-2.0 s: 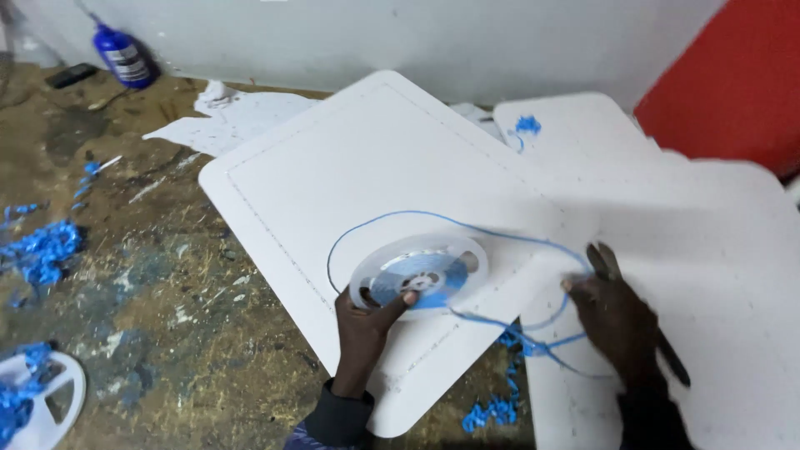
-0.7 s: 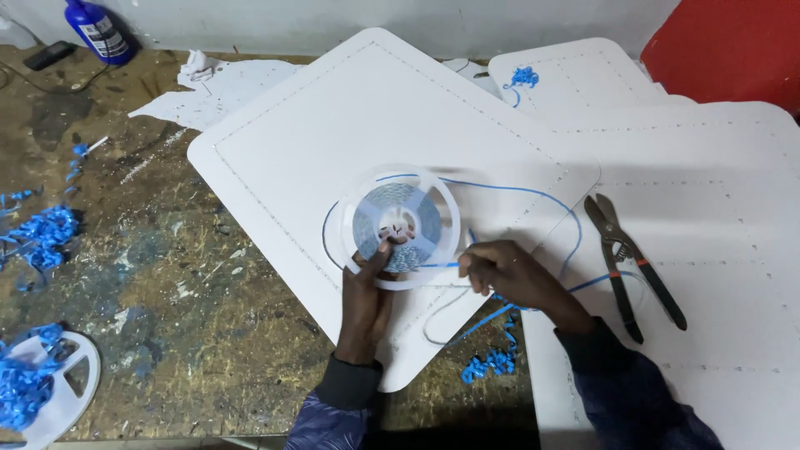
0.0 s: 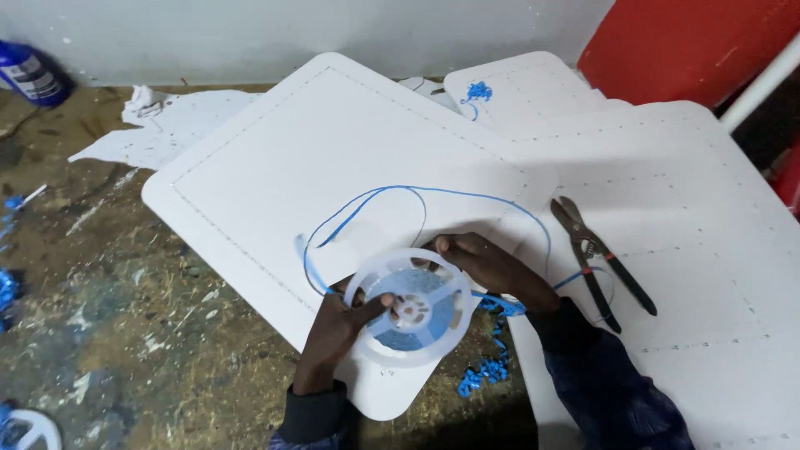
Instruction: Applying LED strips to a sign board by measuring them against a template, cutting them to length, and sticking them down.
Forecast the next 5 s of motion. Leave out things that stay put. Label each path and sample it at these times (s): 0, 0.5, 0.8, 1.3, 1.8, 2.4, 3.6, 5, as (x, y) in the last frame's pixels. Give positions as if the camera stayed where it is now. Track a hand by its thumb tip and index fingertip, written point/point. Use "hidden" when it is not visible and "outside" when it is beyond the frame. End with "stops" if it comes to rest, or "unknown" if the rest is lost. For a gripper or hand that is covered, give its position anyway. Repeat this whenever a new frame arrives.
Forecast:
clear plastic reel of blue LED strip: (409, 307) (442, 333) (360, 276) (361, 265) (392, 258) (625, 152) stops
unspooled blue-backed LED strip: (462, 193) (437, 195) (450, 192) (452, 194) (448, 193) (437, 192) (413, 191) (398, 192)
tangled blue backing tape: (498, 306) (498, 306) (498, 306) (498, 306) (498, 306) (498, 306) (568, 267) (500, 294)
left hand: (393, 298)/(392, 299) (434, 320)/(443, 295) (363, 294)/(346, 273) (362, 275)/(341, 259) (393, 264)/(385, 249) (437, 303)/(432, 297) (455, 298)/(441, 260) (436, 310)/(438, 277)
right hand: (434, 245)/(445, 268) (396, 264)/(402, 267) (570, 206)/(572, 205) (456, 279)/(448, 293) (452, 270)/(435, 255) (501, 289)/(494, 266) (441, 266)/(451, 294) (494, 266)/(482, 278)

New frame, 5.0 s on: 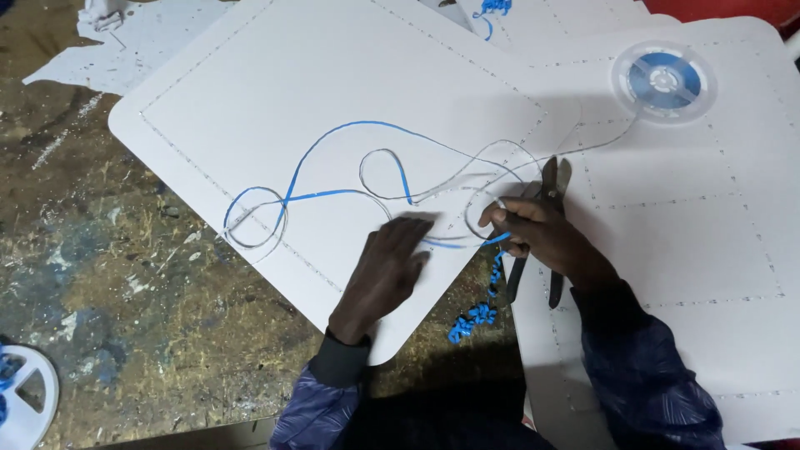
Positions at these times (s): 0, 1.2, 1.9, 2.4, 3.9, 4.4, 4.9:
black-handled tin snips: (548, 204) (548, 204) (548, 204) (548, 204) (706, 173) (651, 217) (651, 217)
unspooled blue-backed LED strip: (388, 126) (372, 123) (390, 122) (410, 124) (420, 132) (416, 134) (390, 130)
tangled blue backing tape: (500, 244) (529, 222) (532, 226) (544, 222) (479, 236) (472, 256) (445, 247)
left hand: (429, 260)/(434, 225) (413, 252)/(417, 247) (400, 234)/(397, 232) (528, 254)/(524, 220) (467, 237)/(468, 231) (457, 264)/(464, 223) (430, 258)/(413, 202)
right hand: (496, 214)/(483, 226) (419, 260)/(415, 264) (548, 188)/(546, 171) (584, 185)/(584, 155) outside/(777, 163) (763, 208)/(768, 192) (442, 269)/(439, 255)

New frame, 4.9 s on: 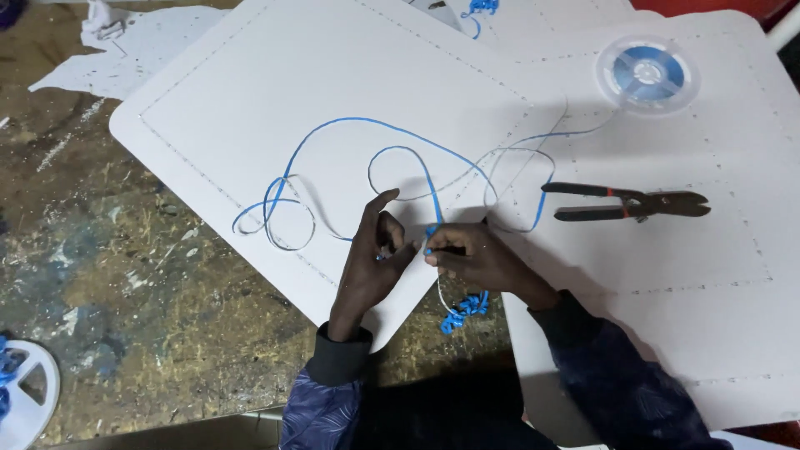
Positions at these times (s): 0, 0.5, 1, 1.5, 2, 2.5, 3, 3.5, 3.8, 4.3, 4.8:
unspooled blue-backed LED strip: (375, 122) (358, 125) (361, 117) (373, 118) (369, 116) (366, 114) (371, 120) (501, 166) (501, 156) (525, 141) (513, 147)
tangled blue backing tape: (432, 238) (493, 210) stops
left hand: (416, 247)/(399, 193) (420, 236)/(409, 196) (411, 259)/(384, 184) (443, 256)/(435, 195) (418, 228)/(420, 228) (401, 224)/(396, 208) (331, 214)/(318, 196) (471, 179)/(490, 143) (336, 192)/(341, 186) (381, 209)/(384, 197) (395, 218)/(401, 211)
right hand: (429, 259)/(427, 245) (651, 156)/(646, 143) (392, 255)/(390, 241) (426, 235)/(428, 228) (425, 236)/(422, 231) (439, 209)/(435, 206) (503, 176)/(503, 168) (449, 230)/(434, 216) (386, 240)/(373, 233) (514, 143)/(504, 120) (417, 233)/(394, 200)

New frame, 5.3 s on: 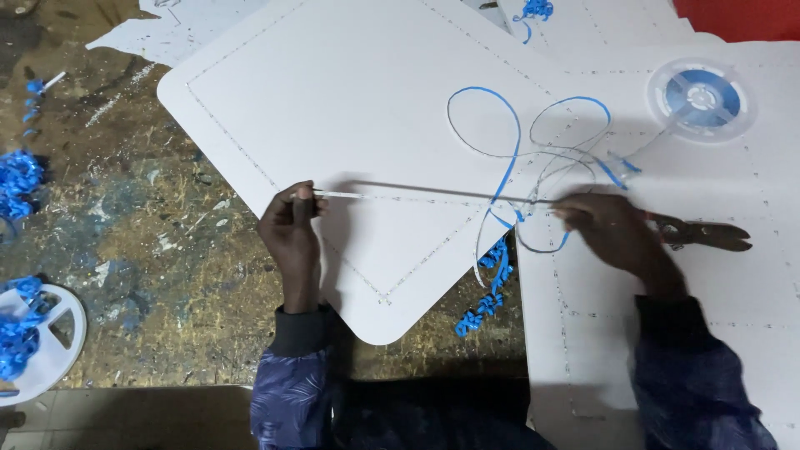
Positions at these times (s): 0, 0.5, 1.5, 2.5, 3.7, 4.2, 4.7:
white square sign board with rounded corners: (381, 130) (381, 130) (371, 128) (321, 133) (341, 137) (407, 104) (419, 97)
unspooled blue-backed LED strip: (531, 169) (535, 164) (537, 148) (597, 166) (635, 168) (657, 166) (641, 181)
left hand: (306, 191)/(313, 185) (378, 201)/(386, 193) (477, 288)/(479, 227) (446, 262)/(452, 209) (439, 269)/(453, 239) (450, 251)/(470, 227) (427, 255)/(450, 222)
right hand: (560, 210)/(548, 204) (462, 221)/(446, 185) (537, 174)/(538, 159) (486, 187)/(485, 159) (532, 129)/(545, 117) (592, 169)/(613, 149) (729, 168)/(769, 157)

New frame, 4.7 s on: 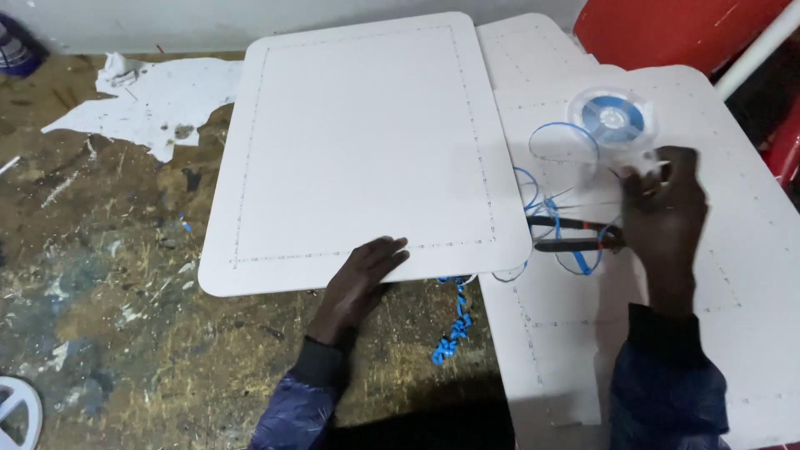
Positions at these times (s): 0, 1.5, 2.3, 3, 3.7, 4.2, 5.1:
white square sign board with rounded corners: (362, 144) (347, 137) (352, 149) (382, 148) (388, 150) stops
unspooled blue-backed LED strip: (565, 194) (526, 185) (532, 191) (582, 164) (570, 180) (585, 182) (555, 208)
left hand: (391, 288)/(407, 253) (375, 241)/(376, 245) (351, 311)/(361, 254) (435, 294)/(433, 248) (430, 281)/(431, 267) (393, 258)/(394, 259) (426, 265)/(438, 217)
right hand: (631, 173)/(658, 161) (395, 254)/(386, 243) (396, 256)/(390, 247) (518, 225)/(512, 221) (447, 272)/(437, 276) (468, 243)/(466, 220) (596, 291)/(556, 246)

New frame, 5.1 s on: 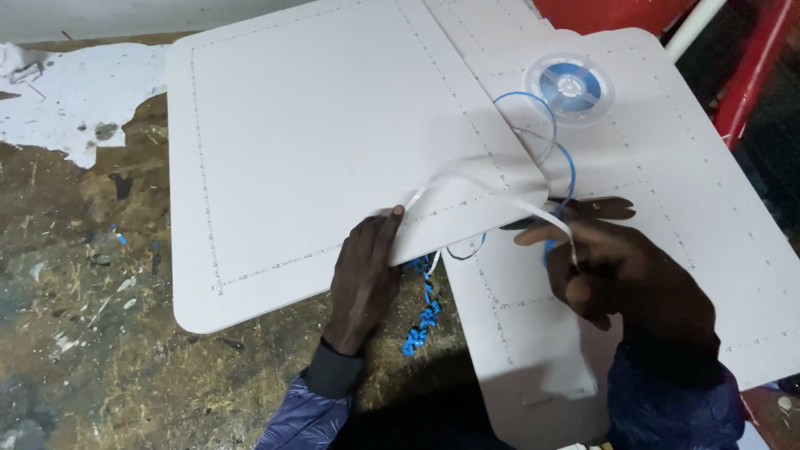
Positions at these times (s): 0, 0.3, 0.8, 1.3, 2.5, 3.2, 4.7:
unspooled blue-backed LED strip: (512, 194) (519, 146) (459, 197) (440, 199) (498, 160) (517, 159) (391, 235)
left hand: (388, 260)/(394, 210) (405, 273)/(374, 219) (346, 268)/(349, 246) (284, 270)/(274, 241) (300, 290)/(305, 274) (310, 298)/(316, 271) (310, 287)/(317, 270)
right hand: (556, 284)/(515, 235) (518, 183)/(564, 121) (351, 260)/(345, 243) (351, 233)/(350, 226) (313, 247)/(322, 246) (323, 253)/(327, 250) (315, 205)/(310, 203)

